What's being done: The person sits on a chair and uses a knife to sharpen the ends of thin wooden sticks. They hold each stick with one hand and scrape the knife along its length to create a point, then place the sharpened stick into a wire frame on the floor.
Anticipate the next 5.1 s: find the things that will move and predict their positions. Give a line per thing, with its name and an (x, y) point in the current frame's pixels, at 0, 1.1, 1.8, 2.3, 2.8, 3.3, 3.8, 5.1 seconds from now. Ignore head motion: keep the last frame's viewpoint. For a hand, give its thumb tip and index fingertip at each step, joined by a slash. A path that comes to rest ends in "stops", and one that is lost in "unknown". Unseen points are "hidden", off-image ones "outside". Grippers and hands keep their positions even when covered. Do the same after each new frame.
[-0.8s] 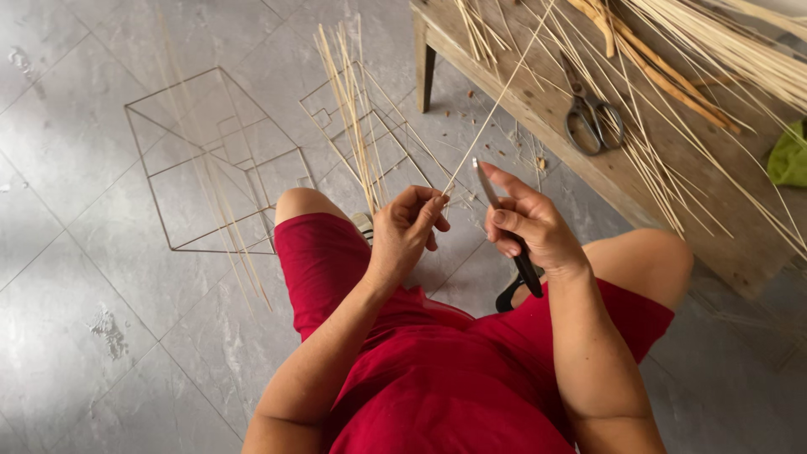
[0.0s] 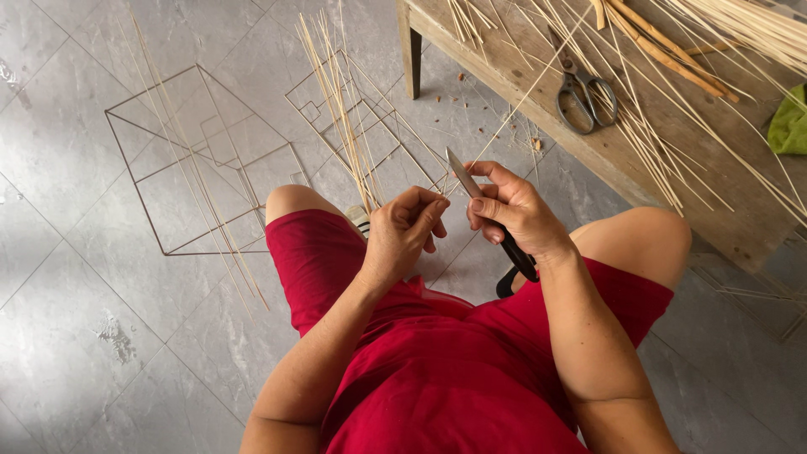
black-handled knife: (492, 214) (500, 210) (533, 195) (553, 189) (567, 187) (585, 186) (550, 198) (530, 196)
thin wooden stick: (517, 106) (517, 122) (507, 158) (488, 177) (470, 191) (410, 161) (420, 207) (503, 158)
left hand: (443, 203)/(445, 207) (437, 218)/(436, 219) (403, 245)/(406, 241) (376, 258)/(377, 251) (357, 264)/(359, 256) (339, 256)/(345, 255) (408, 215)/(418, 225) (396, 246)/(402, 248)
right hand: (473, 200)/(462, 174) (481, 196)/(473, 172) (516, 175)/(508, 152) (539, 163)/(532, 142) (557, 159)/(551, 138) (581, 153)/(584, 115) (532, 179)/(541, 127) (513, 178)/(503, 152)

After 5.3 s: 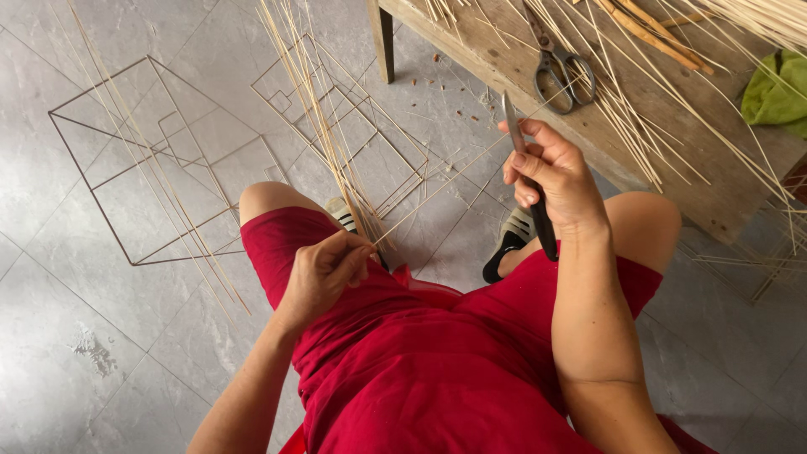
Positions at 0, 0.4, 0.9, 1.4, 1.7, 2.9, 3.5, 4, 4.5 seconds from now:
black-handled knife: (530, 177) (553, 164) (466, 216) (470, 196) (471, 195) (529, 170) (508, 174) stops
thin wooden stick: (473, 160) (420, 181) (452, 114) (468, 109) (466, 110) (165, 184) hidden hidden hidden
left hand: (365, 247)/(373, 249) (323, 258)/(330, 260) (379, 220)/(388, 223) (409, 215)/(414, 216) (410, 215)/(415, 216) (148, 176)/(150, 175) (169, 148)/(154, 143) (359, 169)/(360, 173) (366, 180)/(363, 178)
right hand: (514, 153)/(503, 127) (549, 134)/(546, 103) (446, 209)/(437, 151) (450, 181)/(460, 132) (455, 177)/(460, 134) (523, 133)/(520, 108) (495, 143)/(490, 120) (500, 150)/(491, 135) (498, 143)/(490, 131)

